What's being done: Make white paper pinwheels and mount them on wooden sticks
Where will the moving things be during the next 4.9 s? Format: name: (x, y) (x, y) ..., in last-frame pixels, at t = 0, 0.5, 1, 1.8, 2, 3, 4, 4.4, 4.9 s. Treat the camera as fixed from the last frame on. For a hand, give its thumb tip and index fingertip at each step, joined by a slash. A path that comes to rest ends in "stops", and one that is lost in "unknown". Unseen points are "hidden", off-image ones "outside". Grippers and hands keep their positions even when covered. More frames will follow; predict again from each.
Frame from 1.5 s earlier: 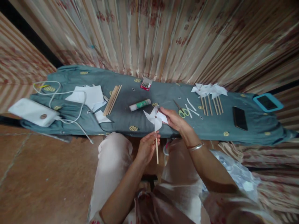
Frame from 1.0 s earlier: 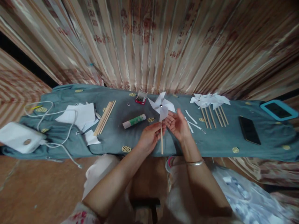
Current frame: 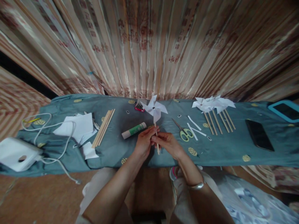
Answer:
white paper pinwheel on a wooden stick: (154, 111) (161, 120) (164, 120) (160, 117) (160, 117) (166, 120) stops
left hand: (159, 128)/(159, 128) (166, 138)/(164, 139) (168, 139)/(166, 139) (165, 136)/(162, 135) (165, 135)/(162, 135) (169, 140)/(167, 140) stops
right hand: (153, 138)/(153, 143) (178, 118)/(177, 119) (175, 120)/(176, 122) (168, 123)/(170, 121) (168, 124)/(169, 121) (172, 120)/(172, 121) (177, 117)/(178, 123) stops

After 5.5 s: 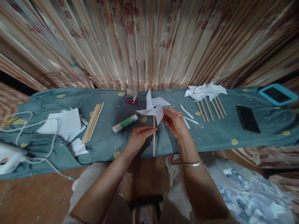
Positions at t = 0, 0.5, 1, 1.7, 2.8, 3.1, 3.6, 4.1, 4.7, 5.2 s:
right hand: (163, 109)/(164, 112) (161, 110)/(162, 112) (159, 113)/(161, 113) (167, 108)/(168, 113) (165, 108)/(166, 111) (164, 109)/(165, 112) (161, 111)/(162, 113) (160, 113)/(160, 114) (170, 105)/(167, 111) (167, 107)/(167, 112)

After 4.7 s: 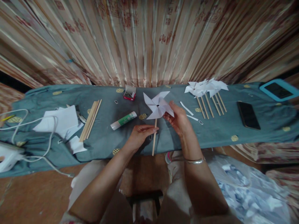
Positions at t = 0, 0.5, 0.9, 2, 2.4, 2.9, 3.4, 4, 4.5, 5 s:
white paper pinwheel on a wooden stick: (157, 109) (157, 108) (156, 108) (155, 107) (152, 105) (155, 107) (162, 111) (162, 110) (160, 109) (159, 108)
right hand: (169, 101)/(166, 107) (166, 104)/(166, 108) (165, 105)/(165, 109) (162, 106)/(161, 110) (163, 104)/(160, 112) (176, 101)/(177, 104) (175, 98)/(169, 104) (173, 101)/(169, 106) (170, 103)/(168, 108) (168, 104)/(166, 110)

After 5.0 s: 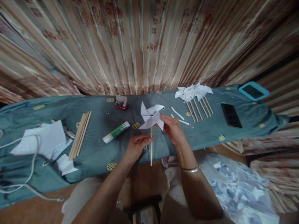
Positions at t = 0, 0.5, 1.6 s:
right hand: (160, 115)/(158, 120) (158, 117)/(157, 124) (155, 119)/(157, 125)

